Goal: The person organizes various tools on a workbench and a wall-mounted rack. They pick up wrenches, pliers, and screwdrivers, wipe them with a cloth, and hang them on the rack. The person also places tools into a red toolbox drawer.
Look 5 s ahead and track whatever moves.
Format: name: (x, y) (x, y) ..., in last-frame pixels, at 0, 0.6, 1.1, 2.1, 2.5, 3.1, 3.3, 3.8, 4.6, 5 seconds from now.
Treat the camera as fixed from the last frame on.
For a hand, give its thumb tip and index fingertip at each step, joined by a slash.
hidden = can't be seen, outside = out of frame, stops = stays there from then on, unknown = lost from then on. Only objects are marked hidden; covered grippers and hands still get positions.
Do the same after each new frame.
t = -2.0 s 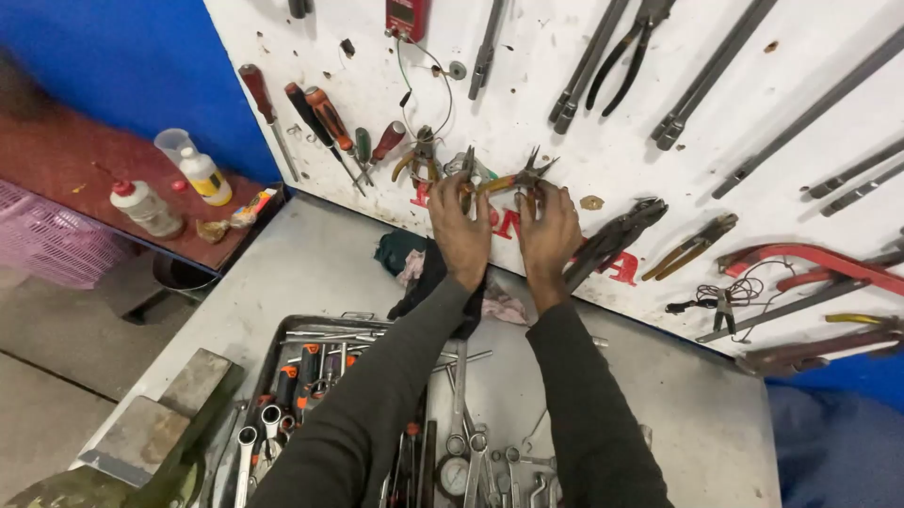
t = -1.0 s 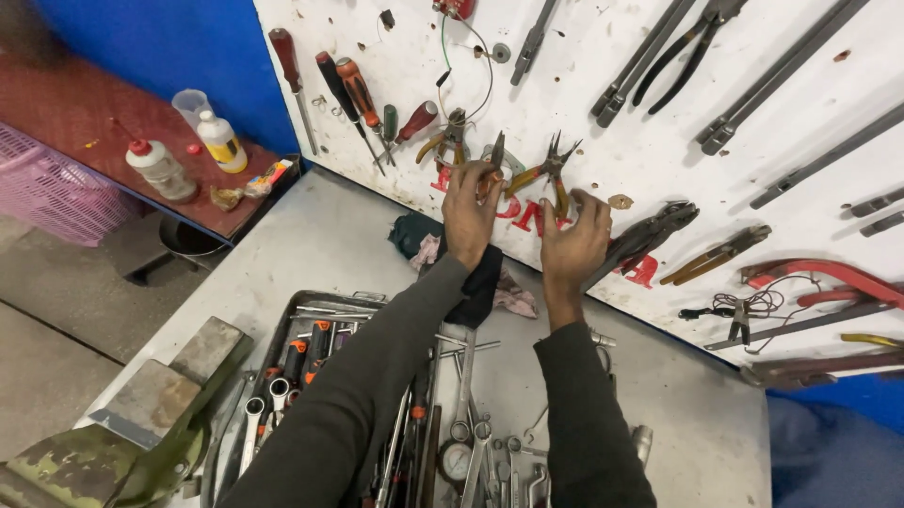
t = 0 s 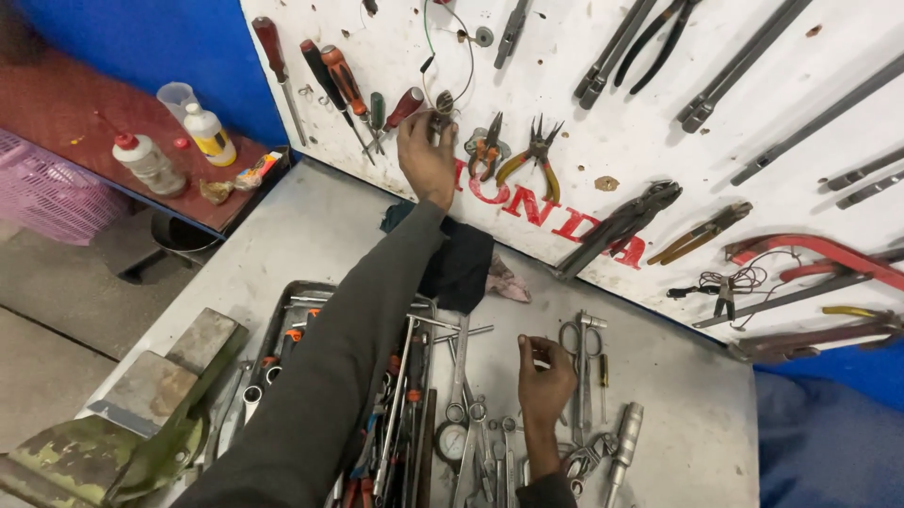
large steel scissors: (582, 360) (582, 360) (585, 371) (495, 305) outside hidden hidden hidden hidden hidden
left hand: (451, 125)/(435, 112) (468, 209)/(449, 203) (531, 408)/(530, 406) (505, 350)/(500, 373) outside unknown
right hand: (523, 339)/(531, 341) (590, 429)/(595, 428) (579, 400)/(598, 402) (492, 383)/(477, 389) outside unknown

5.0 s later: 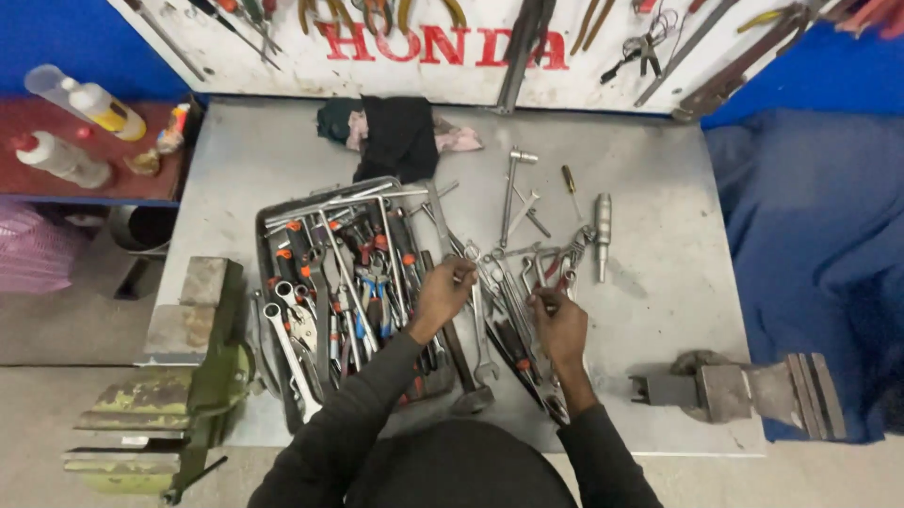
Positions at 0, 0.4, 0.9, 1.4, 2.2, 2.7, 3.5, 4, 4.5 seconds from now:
red-handled cutting pliers: (565, 260) (565, 260) (566, 253) (555, 180) outside (421, 7) stops
large dull combination wrench: (439, 222) (439, 222) (439, 222) (439, 222) (439, 222) (439, 222) (439, 222) (444, 225) (447, 244)
large shiny combination wrench: (479, 317) (479, 317) (479, 317) (479, 317) (479, 317) (479, 317) (478, 321) (491, 307) (503, 224)
left hand: (470, 271)/(470, 267) (487, 285)/(486, 282) (489, 293)/(487, 290) (470, 277)/(472, 274) (426, 227)/(428, 224) (429, 242)/(435, 240) (442, 277)/(441, 266) (460, 244)/(447, 251) (428, 290)/(427, 294)
right hand: (537, 294)/(537, 292) (597, 251)/(613, 243) (564, 247)/(589, 256) (553, 166)/(571, 163) outside (447, 59)/(466, 37) (460, 308)/(481, 298) (480, 279)/(486, 276) (501, 262)/(506, 264)

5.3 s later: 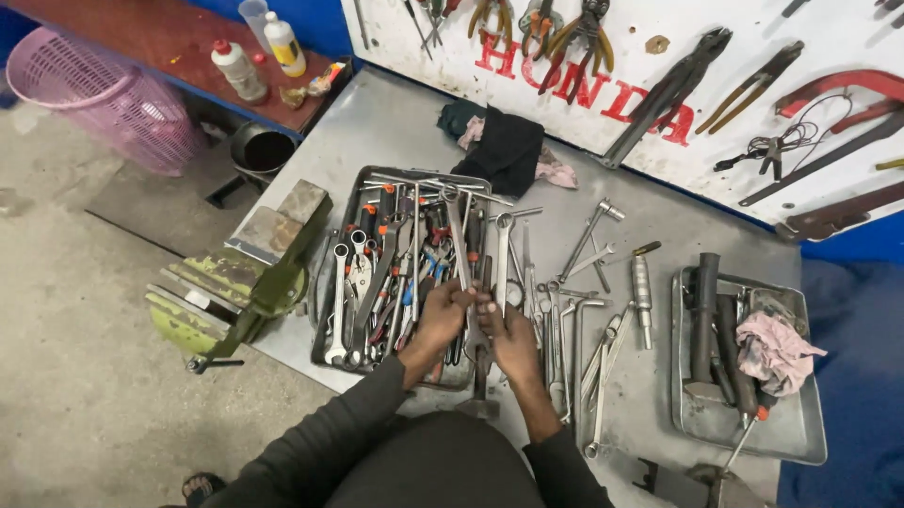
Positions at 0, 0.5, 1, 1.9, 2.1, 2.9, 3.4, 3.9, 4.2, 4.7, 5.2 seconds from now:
large dull combination wrench: (458, 243) (422, 252) outside hidden outside hidden hidden hidden hidden hidden hidden
large shiny combination wrench: (501, 275) (493, 262) outside hidden hidden hidden hidden hidden hidden hidden hidden
medium combination wrench: hidden hidden hidden hidden hidden hidden (560, 337) (560, 337) (560, 337) (559, 328) (559, 317)
left hand: (476, 288)/(480, 285) (429, 277)/(429, 264) outside outside outside (495, 223)/(499, 225) (547, 322)/(549, 318) (548, 327)/(547, 323) (543, 332)/(539, 329) (526, 337)/(523, 338) (546, 344)/(540, 341)
right hand: (495, 298)/(490, 300) (483, 283)/(476, 276) (442, 33)/(428, 46) outside outside (520, 280)/(515, 284) (641, 335)/(649, 328) (590, 338)/(620, 341) (578, 345)/(587, 339) (559, 345)/(571, 343) (557, 332)/(563, 341)

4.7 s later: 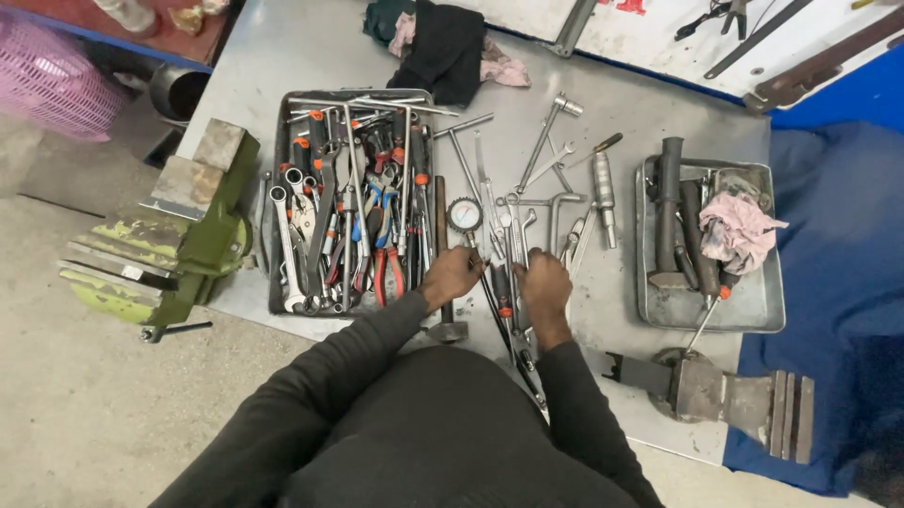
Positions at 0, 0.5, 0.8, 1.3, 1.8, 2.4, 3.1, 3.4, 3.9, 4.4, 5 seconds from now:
medium combination wrench: (517, 251) (517, 239) (515, 225) (503, 257) (469, 227) (480, 211) (475, 199) (474, 204) (469, 203) (473, 180) (492, 197)
double-ended ring spanner: hidden (511, 286) (519, 278) (495, 296) (456, 257) (457, 230) (451, 221) (449, 227) (446, 225) (447, 204) (454, 216)
L-shaped socket wrench: (554, 229) (554, 229) (554, 229) (554, 229) (535, 281) (550, 243) (545, 214) stops
small steel wrench: hidden hidden hidden hidden hidden (563, 152) (557, 158) (586, 139) (496, 192) (510, 191) (514, 221)
left hand: (482, 266)/(480, 267) (502, 271)/(497, 268) (524, 279)/(519, 275) (506, 294)/(499, 294) (473, 251)/(474, 274) (486, 234)/(476, 258) (478, 226)/(479, 249) (477, 232)/(477, 256) (473, 233)/(475, 257) (477, 218)/(477, 226) (487, 235)/(486, 229)
right hand: (517, 269)/(530, 265) (515, 256)/(523, 263) (523, 235)/(528, 244) (501, 251)/(498, 271) (530, 220)/(527, 205) (558, 159)/(564, 161) (554, 165)/(558, 163) (578, 130)/(585, 130) (489, 201)/(506, 196) (500, 205)/(500, 214) (502, 214)/(498, 228)

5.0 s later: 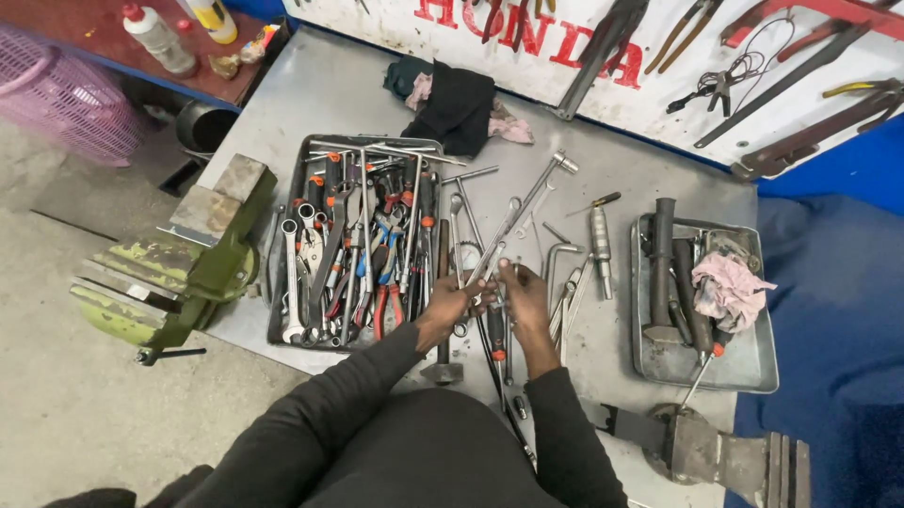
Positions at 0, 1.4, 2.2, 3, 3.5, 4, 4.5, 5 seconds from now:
medium combination wrench: (494, 246) (473, 56) hidden hidden hidden hidden hidden hidden
double-ended ring spanner: (458, 261) (398, 88) hidden outside hidden hidden hidden hidden
small steel wrench: (514, 270) (472, 112) hidden hidden hidden hidden hidden hidden
left hand: (488, 281)/(487, 275) (437, 136)/(447, 121) unknown
right hand: (503, 262)/(498, 275) (444, 109)/(445, 110) unknown

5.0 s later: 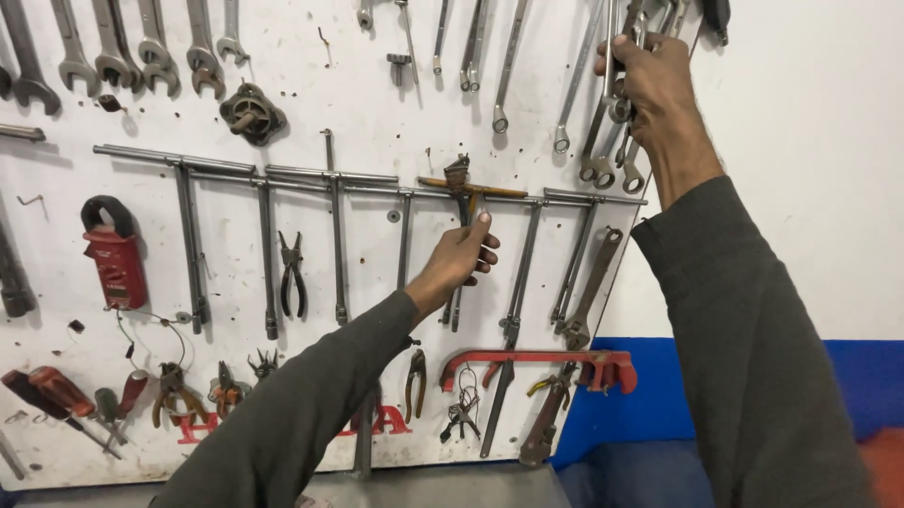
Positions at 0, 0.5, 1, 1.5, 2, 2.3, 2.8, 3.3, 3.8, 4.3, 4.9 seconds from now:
double-ended ring spanner: (610, 49) (559, 61) (585, 32) (645, 50) (637, 55) (609, 82) stops
small steel wrench: (625, 66) (580, 78) (608, 18) (636, 37) (659, 52) (595, 177) (482, 397) outside outside outside (270, 435)
short steel wrench: hidden hidden hidden hidden hidden hidden (497, 378) outside outside hidden hidden
left hand: (485, 212)/(497, 248) (456, 228)/(468, 258) (455, 237)/(465, 264) (466, 258)/(471, 284) (535, 249)/(534, 271) (524, 249)/(523, 268) (444, 436)/(455, 446) outside outside outside outside
right hand: (618, 38)/(608, 48) (564, 81)/(560, 93) (582, 21)/(578, 31) (647, 40)/(630, 51) (638, 54)/(624, 67) (605, 133)/(582, 154) (503, 324)/(478, 343) outside outside outside (267, 478)/(267, 486)

